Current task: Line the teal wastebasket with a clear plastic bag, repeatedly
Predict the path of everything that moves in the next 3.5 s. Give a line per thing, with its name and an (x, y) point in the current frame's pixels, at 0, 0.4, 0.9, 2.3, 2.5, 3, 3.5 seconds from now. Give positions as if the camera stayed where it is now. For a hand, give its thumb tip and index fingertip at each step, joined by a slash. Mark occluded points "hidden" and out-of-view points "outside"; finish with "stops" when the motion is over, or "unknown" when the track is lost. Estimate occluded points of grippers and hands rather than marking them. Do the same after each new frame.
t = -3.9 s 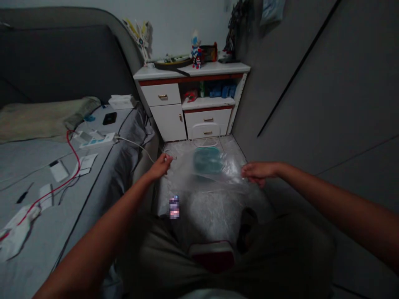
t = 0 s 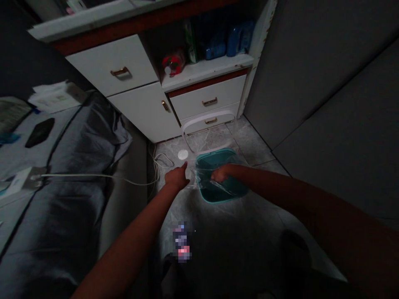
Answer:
clear plastic bag: (212, 176) (219, 177) (221, 180) stops
left hand: (189, 180)/(186, 162) (191, 183)/(195, 174) (199, 188)/(200, 180) (199, 197)/(198, 193) (199, 197)/(198, 197) (195, 205)/(199, 206) (196, 201)/(199, 201)

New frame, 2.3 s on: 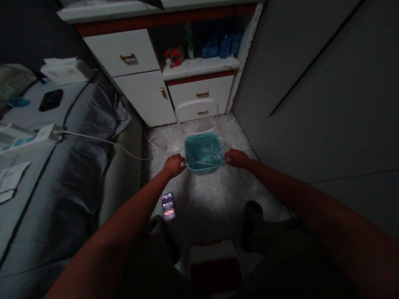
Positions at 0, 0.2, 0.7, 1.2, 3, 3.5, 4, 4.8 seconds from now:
left hand: (186, 166)/(185, 164) (186, 166)/(185, 166) (182, 171)/(185, 172) (183, 169)/(185, 170) (184, 170)/(185, 158) (184, 162)/(183, 155) (181, 147)/(179, 144) (185, 143)/(185, 144)
right hand: (227, 162)/(225, 160) (227, 161)/(227, 160) (233, 165)/(232, 165) (230, 163)/(231, 163) (201, 157)/(203, 157) unknown

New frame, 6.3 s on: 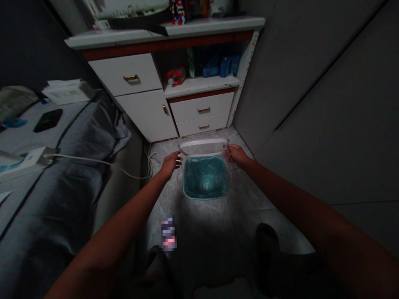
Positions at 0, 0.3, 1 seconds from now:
white hinged wastebasket rim: (204, 149) (208, 172) (206, 178)
left hand: (178, 151)/(182, 152) (184, 169)/(185, 167) (188, 190)/(185, 173)

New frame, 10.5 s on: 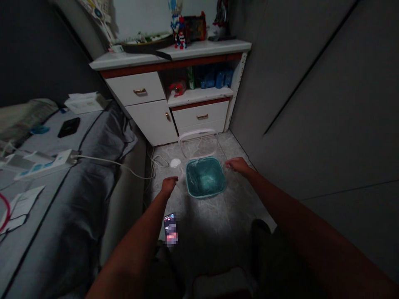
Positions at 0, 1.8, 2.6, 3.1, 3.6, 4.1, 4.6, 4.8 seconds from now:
clear plastic bag: (205, 176) (238, 256) (215, 230) (212, 224) stops
white hinged wastebasket rim: (199, 144) (199, 144) (199, 144) (199, 144) (199, 144) (199, 144) (204, 161) (205, 178)
left hand: (177, 179)/(180, 177) (95, 228)/(127, 203) (178, 192)/(178, 194) (179, 193)/(177, 186) (178, 185)/(175, 180) (177, 189)/(175, 186) (175, 191)/(172, 187) (179, 188)/(175, 192)

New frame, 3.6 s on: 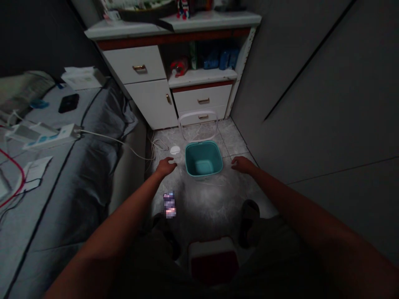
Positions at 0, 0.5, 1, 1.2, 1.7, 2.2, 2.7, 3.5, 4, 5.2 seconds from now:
white hinged wastebasket rim: (198, 126) (198, 126) (203, 143) (203, 158) (203, 158) (203, 158) (203, 158) (204, 158) (203, 158) (199, 125)
left hand: (177, 164)/(174, 160) (176, 164)/(175, 162) (174, 166)/(172, 163) (178, 164)/(174, 168) (185, 170)/(181, 174) (141, 108)/(157, 140) (153, 102)/(166, 127) (180, 161)/(181, 160) (182, 163)/(181, 165) (179, 164)/(180, 166)

